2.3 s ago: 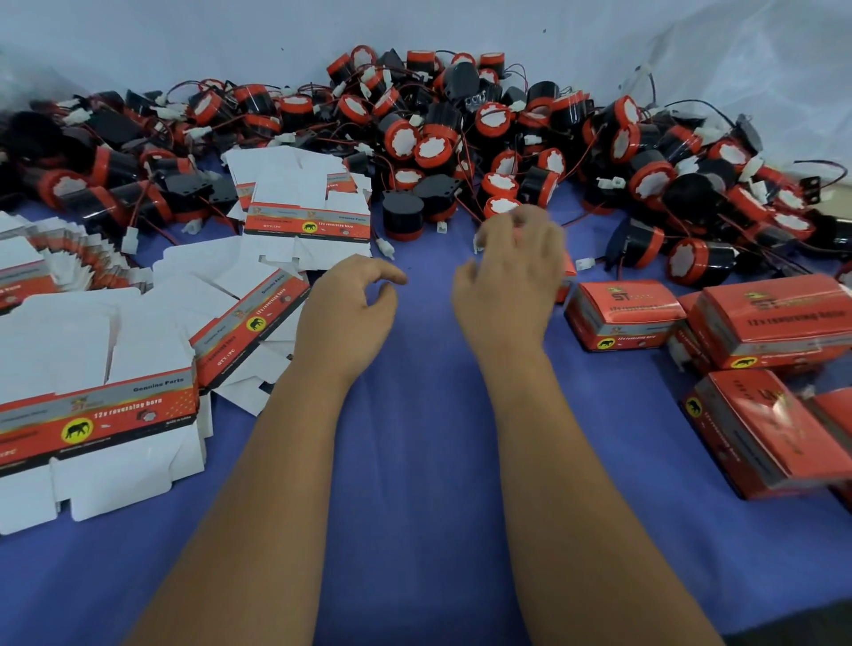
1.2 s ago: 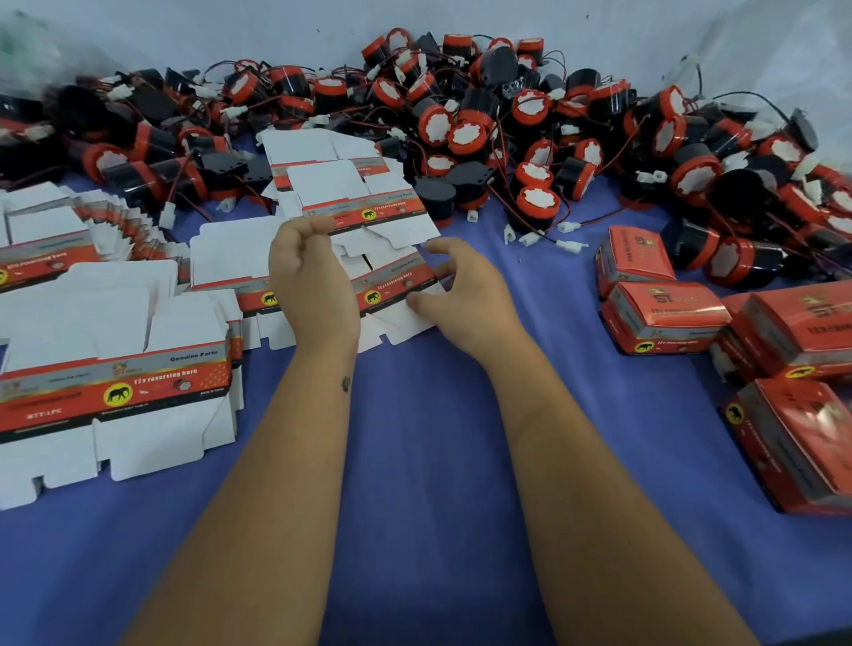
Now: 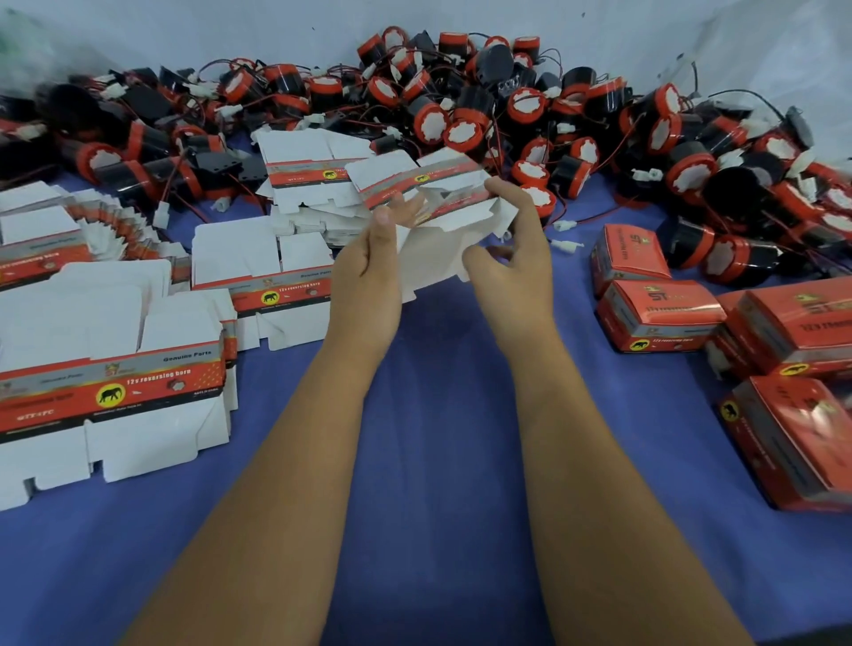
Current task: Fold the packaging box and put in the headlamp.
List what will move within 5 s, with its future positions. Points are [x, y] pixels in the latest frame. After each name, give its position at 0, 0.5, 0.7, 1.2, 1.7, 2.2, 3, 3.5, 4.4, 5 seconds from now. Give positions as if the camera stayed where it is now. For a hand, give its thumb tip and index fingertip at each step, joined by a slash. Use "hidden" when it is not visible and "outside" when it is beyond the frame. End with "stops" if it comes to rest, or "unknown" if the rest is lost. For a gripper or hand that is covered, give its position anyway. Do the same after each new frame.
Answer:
red and white folding packaging box: [446, 233] [437, 237] [443, 238] [413, 244] [445, 250] [426, 243] [420, 253] [433, 254] [426, 254] [448, 273]
left hand: [378, 204]/[417, 195] [398, 270]/[417, 171] [446, 272]/[437, 189] [389, 202]/[395, 196] [419, 213]/[443, 203] [383, 216]/[390, 194] [382, 218]/[399, 199] [403, 214]/[433, 209] [407, 252]/[419, 210] [428, 224]/[447, 199]
right hand: [471, 258]/[483, 188] [464, 223]/[447, 230] [477, 229]/[460, 220] [427, 237]/[429, 202] [464, 233]/[455, 217] [467, 212]/[446, 185] [438, 248]/[435, 210] [458, 245]/[464, 223] [442, 247]/[440, 214] [468, 227]/[444, 224]

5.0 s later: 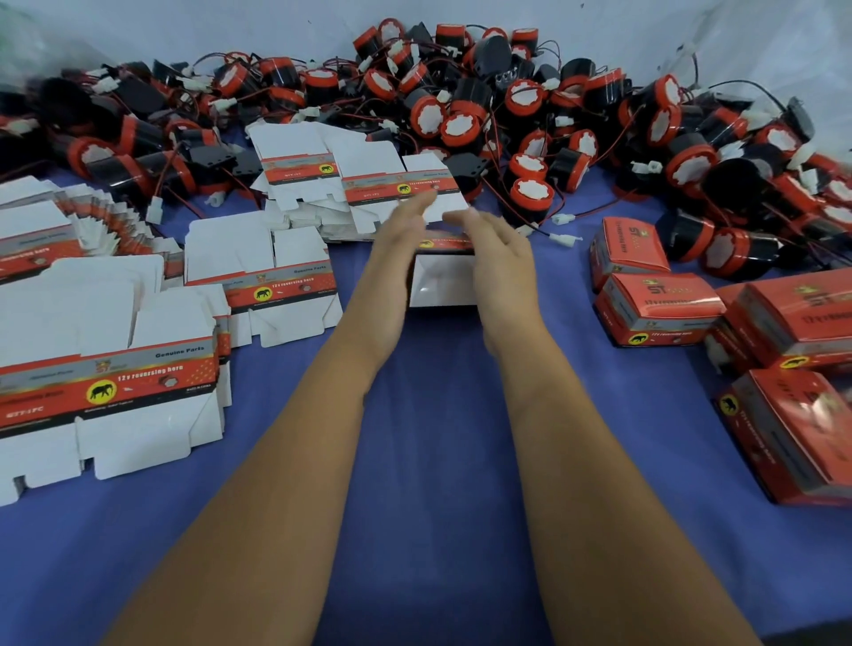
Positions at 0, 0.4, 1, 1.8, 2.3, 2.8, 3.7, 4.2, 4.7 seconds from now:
red and white folding packaging box: [443, 266] [435, 233] [409, 220] [421, 235] [413, 240] [414, 231] [427, 256] [415, 251] [426, 262]
red and black wired headlamp: [530, 198] [530, 198] [526, 192] [512, 220] [430, 226] [413, 251] [416, 259] stops
left hand: [424, 217]/[443, 192] [421, 227]/[397, 191] [439, 248]/[380, 207] [454, 269]/[400, 215] [434, 269]/[410, 223] [442, 276]/[409, 228] [434, 251]/[421, 235] [421, 261]/[410, 231] [444, 256]/[417, 220]
right hand: [465, 220]/[440, 217] [489, 218]/[463, 191] [516, 211]/[547, 165] [490, 205]/[538, 184] [419, 247]/[435, 204] [436, 236]/[425, 253] [465, 222]/[450, 213] [414, 247]/[409, 265] [440, 224]/[443, 205]

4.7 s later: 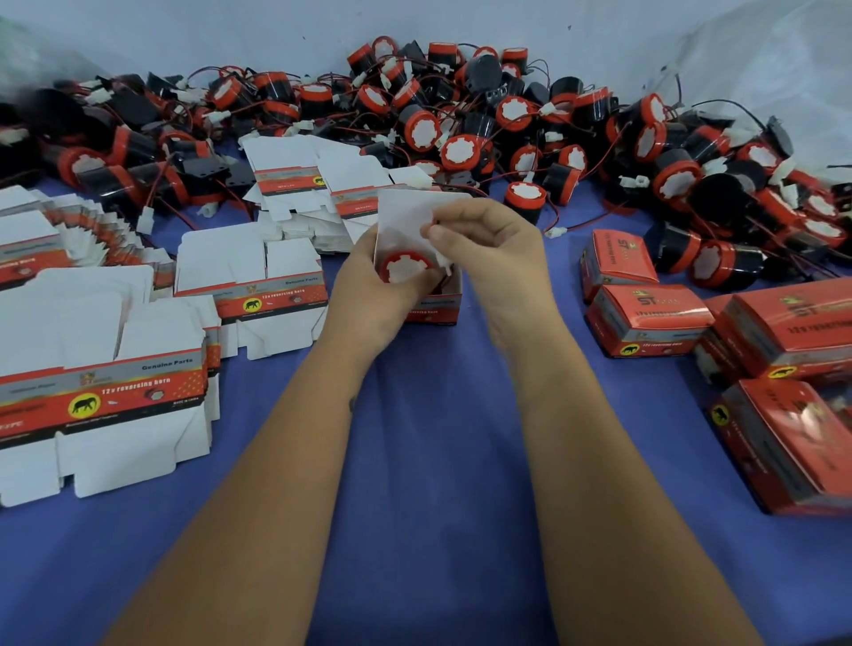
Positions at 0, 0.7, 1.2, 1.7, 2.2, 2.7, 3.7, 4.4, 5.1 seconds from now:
red and white folding packaging box: [419, 273] [414, 271] [418, 272] [422, 275] [418, 273] [420, 274] [418, 277] [419, 293] [426, 277]
left hand: [437, 267]/[411, 231] [407, 260]/[405, 228] [404, 249]/[404, 231] [404, 264]/[399, 240] [404, 249]/[398, 237] [423, 243]/[401, 234] [377, 240]/[414, 228] [391, 268]/[414, 254] [405, 278]/[425, 238]
right hand: [433, 235]/[436, 217] [425, 263]/[422, 252] [430, 274]/[407, 259] [471, 258]/[466, 224] [431, 272]/[433, 273] [445, 280]/[450, 290] [436, 255]/[464, 228] [451, 269]/[441, 260] [432, 280]/[437, 245]

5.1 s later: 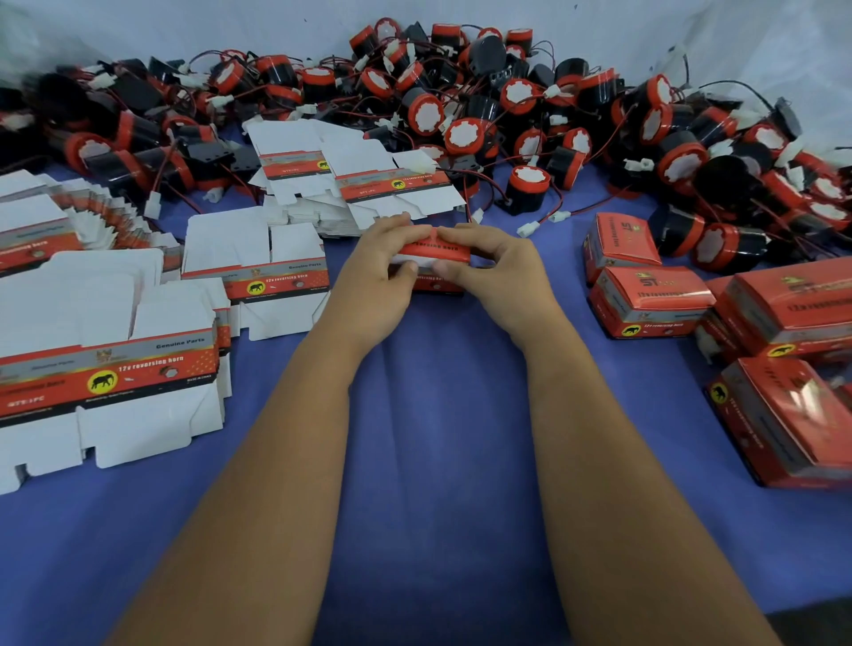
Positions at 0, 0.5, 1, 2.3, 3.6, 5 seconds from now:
red and white folding packaging box: [430, 260] [428, 261] [430, 260] [430, 257] [432, 250] [536, 286]
left hand: [410, 261]/[429, 221] [401, 252]/[423, 220] [401, 253]/[429, 217] [415, 268]/[429, 235] [415, 256]/[437, 230] [350, 231]/[368, 219]
right hand: [436, 263]/[441, 228] [439, 249]/[439, 225] [449, 254]/[450, 244] [460, 251]/[451, 221] [473, 268]/[461, 257] [432, 242]/[443, 214]

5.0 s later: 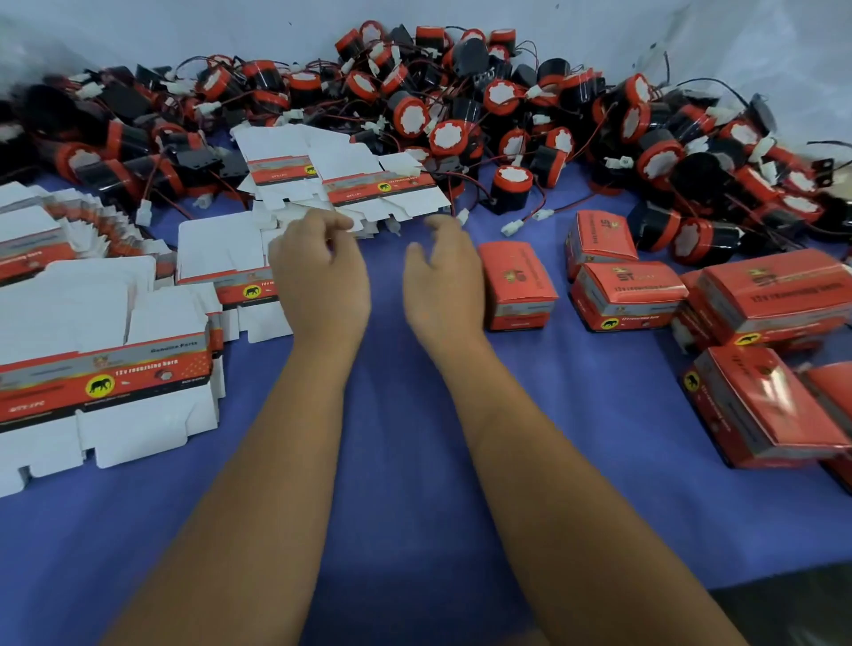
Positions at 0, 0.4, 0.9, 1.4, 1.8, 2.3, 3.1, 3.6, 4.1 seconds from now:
red and white folding packaging box: [515, 284] [584, 289] stops
red and white folding packaging box: [242, 276] [289, 286] [364, 267] [398, 228] [391, 220] [393, 225] [402, 220] [372, 221] [396, 221]
left hand: [336, 235]/[353, 222] [358, 246]/[382, 233] [327, 245]/[344, 227] [384, 261]/[353, 181] [399, 263]/[342, 189] [407, 266]/[348, 184] [426, 273]/[412, 178] [315, 211]/[335, 196] [360, 222]/[371, 182]
right hand: [416, 243]/[427, 216] [468, 248]/[467, 223] [379, 262]/[391, 223] [450, 232]/[461, 207] [400, 268]/[449, 187] [411, 259]/[430, 215] [440, 200]/[442, 243] [417, 279]/[402, 193] [413, 211]/[427, 184]

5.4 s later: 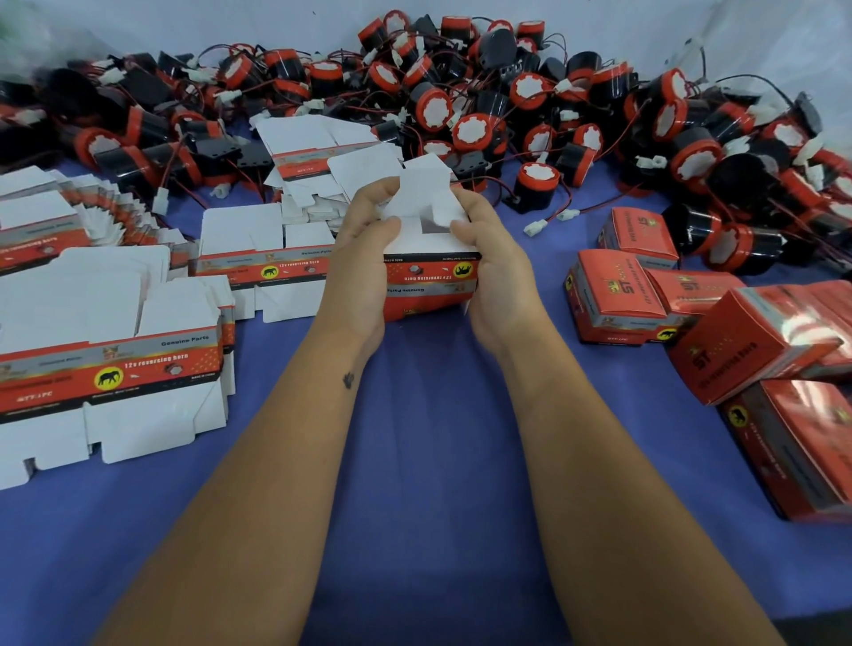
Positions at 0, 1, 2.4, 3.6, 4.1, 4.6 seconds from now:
red and white folding packaging box: [426, 246] [422, 248] [413, 213] [363, 170] [380, 190] [400, 203]
red and black wired headlamp: hidden hidden hidden [482, 199] [480, 189] [487, 163]
left hand: [393, 226]/[402, 181] [380, 203]/[398, 191] [434, 249]/[392, 203] [402, 211]/[348, 195] [418, 223]/[361, 204] [437, 235]/[382, 207]
right hand: [451, 228]/[435, 188] [459, 202]/[435, 210] [448, 266]/[410, 250] [519, 241]/[519, 222] [483, 182]/[497, 202] [475, 193]/[501, 144]

